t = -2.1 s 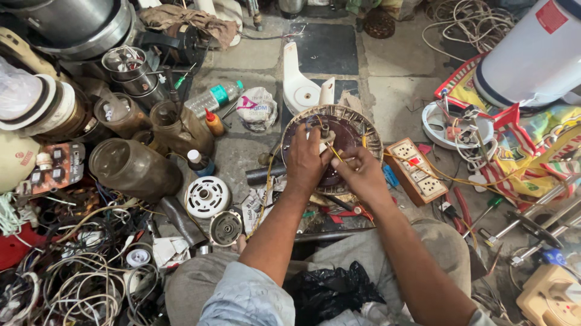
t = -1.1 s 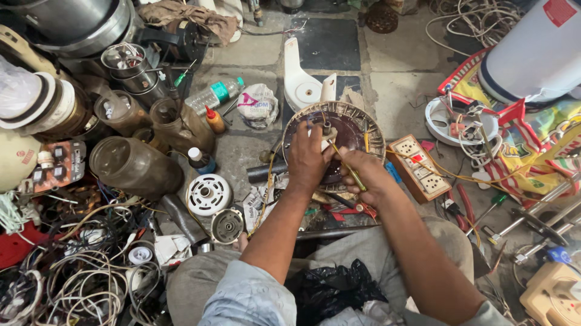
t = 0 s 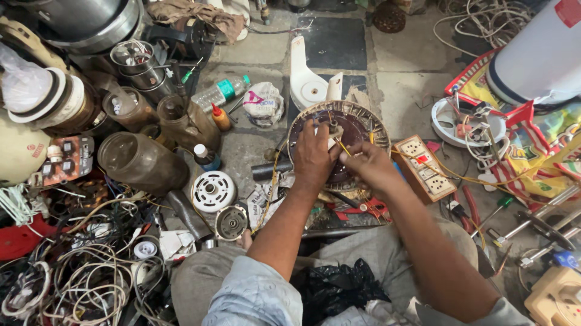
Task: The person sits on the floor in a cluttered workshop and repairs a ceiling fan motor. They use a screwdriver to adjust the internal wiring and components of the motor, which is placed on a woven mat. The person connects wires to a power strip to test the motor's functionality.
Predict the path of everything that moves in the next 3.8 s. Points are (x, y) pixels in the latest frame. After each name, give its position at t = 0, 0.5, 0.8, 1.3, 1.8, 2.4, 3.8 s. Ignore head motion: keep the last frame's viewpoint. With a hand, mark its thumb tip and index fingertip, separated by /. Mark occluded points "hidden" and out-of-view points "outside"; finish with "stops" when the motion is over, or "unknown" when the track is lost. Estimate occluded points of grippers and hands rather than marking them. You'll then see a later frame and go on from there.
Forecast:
yellow tester screwdriver: (348, 153) (357, 151) (376, 150) (361, 143) (371, 144) (371, 139) (458, 93)
white cylindrical capacitor: (330, 143) (339, 155) (340, 134) (340, 134) (340, 134) (340, 134) (422, 141)
maroon ceiling fan motor: (336, 145) (333, 152) (333, 148) (331, 152) (331, 149) (327, 148) (311, 137)
left hand: (338, 145)/(325, 124) (342, 157)/(324, 133) (316, 151)/(304, 130) (313, 159)/(313, 144) (315, 159)/(313, 153) (315, 158)/(309, 158) (407, 156)/(392, 119)
right hand: (345, 153)/(345, 155) (364, 154)/(357, 162) (377, 162)/(377, 154) (348, 147)/(349, 140) (355, 146)/(357, 135) (356, 149)/(359, 133) (417, 109)/(419, 104)

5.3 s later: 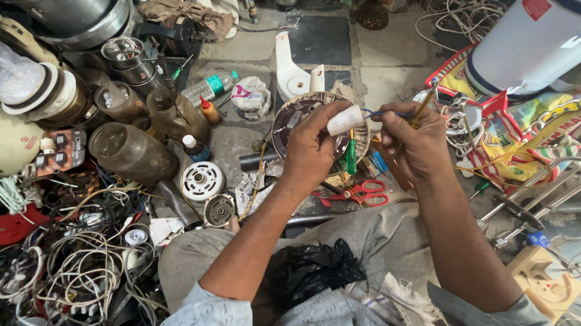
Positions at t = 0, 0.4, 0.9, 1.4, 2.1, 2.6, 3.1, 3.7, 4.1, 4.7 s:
yellow tester screwdriver: (421, 109) (421, 112) (424, 116) (425, 103) (420, 113) (418, 115) (416, 118) (415, 125) (371, 191) (382, 180)
white cylindrical capacitor: (345, 120) (345, 121) (349, 120) (347, 119) (344, 120) (344, 121) (343, 123) (346, 141) hidden hidden
left hand: (333, 133)/(347, 102) (338, 132)/(348, 104) (336, 132)/(351, 103) (343, 134)/(348, 103) (337, 133)/(349, 107) (330, 133)/(346, 105) (326, 136)/(345, 109) (346, 159)/(345, 136) (357, 181)/(357, 181) (358, 178)/(361, 172)
right hand: (390, 116)/(388, 110) (390, 118)/(389, 112) (396, 119)/(395, 113) (392, 110)/(392, 105) (388, 118)/(388, 112) (386, 121)/(386, 115) (385, 124)/(384, 118) (384, 134)/(382, 129) (357, 195)/(359, 192) (361, 183)/(361, 183)

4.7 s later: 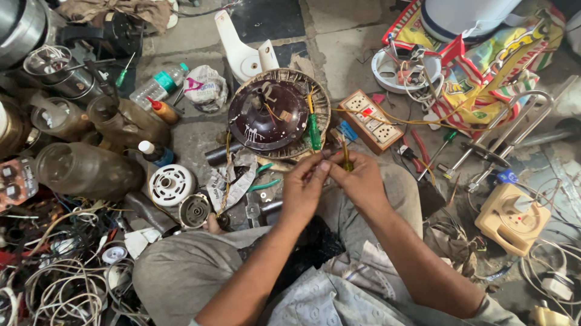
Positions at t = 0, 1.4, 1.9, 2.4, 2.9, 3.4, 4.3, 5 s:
yellow tester screwdriver: (347, 158) (413, 141) (409, 138) (411, 136) (408, 137) (409, 138) (347, 185) (335, 141)
left hand: (321, 160)/(324, 153) (378, 140)/(374, 141) (384, 136)/(379, 137) (383, 134)/(379, 136) (383, 134)/(379, 136) (383, 133)/(379, 135) (287, 183)/(285, 179) (268, 159)/(272, 142)
right hand: (326, 165)/(327, 164) (393, 142)/(396, 146) (390, 138)/(393, 142) (393, 135)/(394, 139) (391, 136)/(392, 140) (391, 139)/(393, 142) (331, 188)/(331, 187) (322, 119)/(315, 131)

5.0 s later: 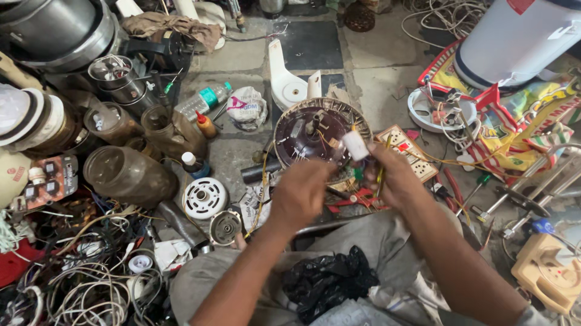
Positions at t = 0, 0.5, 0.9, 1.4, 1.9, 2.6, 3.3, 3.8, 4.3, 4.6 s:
yellow tester screwdriver: (382, 168) (348, 111) (352, 111) (348, 124) (357, 132) (357, 132) (359, 132) (369, 136) (359, 131) (355, 128)
white cylindrical capacitor: (355, 145) (331, 123) (331, 121) (322, 121) (312, 114) (326, 117) (322, 116) (322, 115) (321, 117) hidden
maroon ceiling fan motor: (312, 139) (312, 139) (312, 139) (312, 139) (322, 141) stops
left hand: (323, 179)/(330, 164) (317, 129)/(318, 111) (313, 131)/(318, 113) (319, 131)/(316, 115) (296, 127)/(294, 118) (331, 132)/(331, 126) (327, 131)/(325, 128) (335, 132)/(333, 128) (332, 135)/(331, 125) (332, 129)/(335, 119)
right hand: (372, 146)/(363, 156) (338, 123)/(338, 126) (339, 116)/(338, 125) (337, 121)/(338, 121) (356, 137)/(356, 130) (344, 129)/(347, 131) (342, 131)/(345, 123) (351, 131)/(349, 129) (344, 134)/(344, 133) (344, 133)/(346, 132)

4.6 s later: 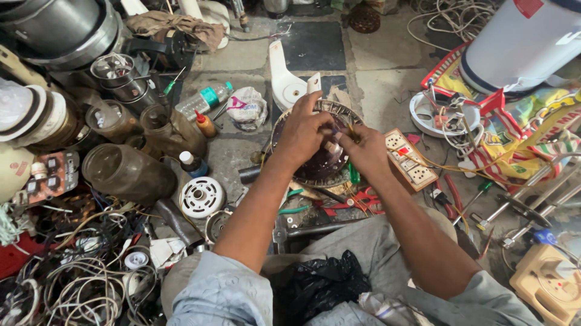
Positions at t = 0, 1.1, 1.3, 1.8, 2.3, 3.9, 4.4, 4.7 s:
yellow tester screwdriver: (351, 131) (357, 140) (358, 141) (361, 142) (361, 145) (400, 148) (395, 152) (394, 149)
left hand: (327, 133)/(330, 122) (333, 131)/(332, 122) (332, 129)/(332, 122) (334, 128)/(333, 122) (335, 129)/(335, 122) (428, 316)/(481, 321) (372, 251)/(389, 235) (341, 198)/(352, 185)
right hand: (339, 137)/(342, 135) (346, 134)/(344, 123) (346, 126)/(343, 130) (347, 126)/(347, 131) (350, 127)/(347, 130) (389, 142)/(390, 141) (387, 146)/(389, 146) (381, 143)/(383, 144)

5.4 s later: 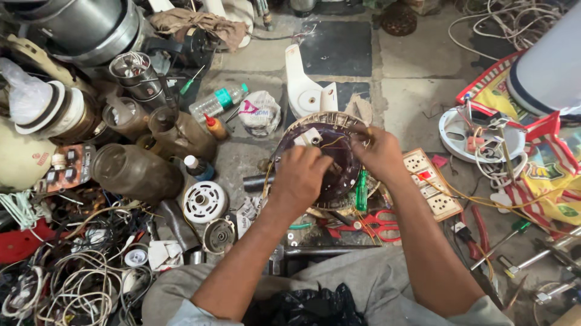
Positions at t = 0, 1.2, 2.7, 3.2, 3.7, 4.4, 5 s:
yellow tester screwdriver: (369, 141) (386, 147) hidden (383, 159) (372, 169) stops
white cylindrical capacitor: (307, 138) (313, 126) stops
maroon ceiling fan motor: (318, 163) (325, 151) stops
left hand: (322, 171)/(330, 159) (344, 148)/(344, 145) (333, 154)/(344, 145) (330, 159)/(349, 144) (331, 155)/(350, 143) stops
right hand: (353, 144)/(353, 128) (363, 141)/(362, 138) (356, 156)/(355, 146) (366, 146)/(365, 145) (364, 144)/(362, 151) (366, 148)/(364, 152) (362, 151)/(360, 150)

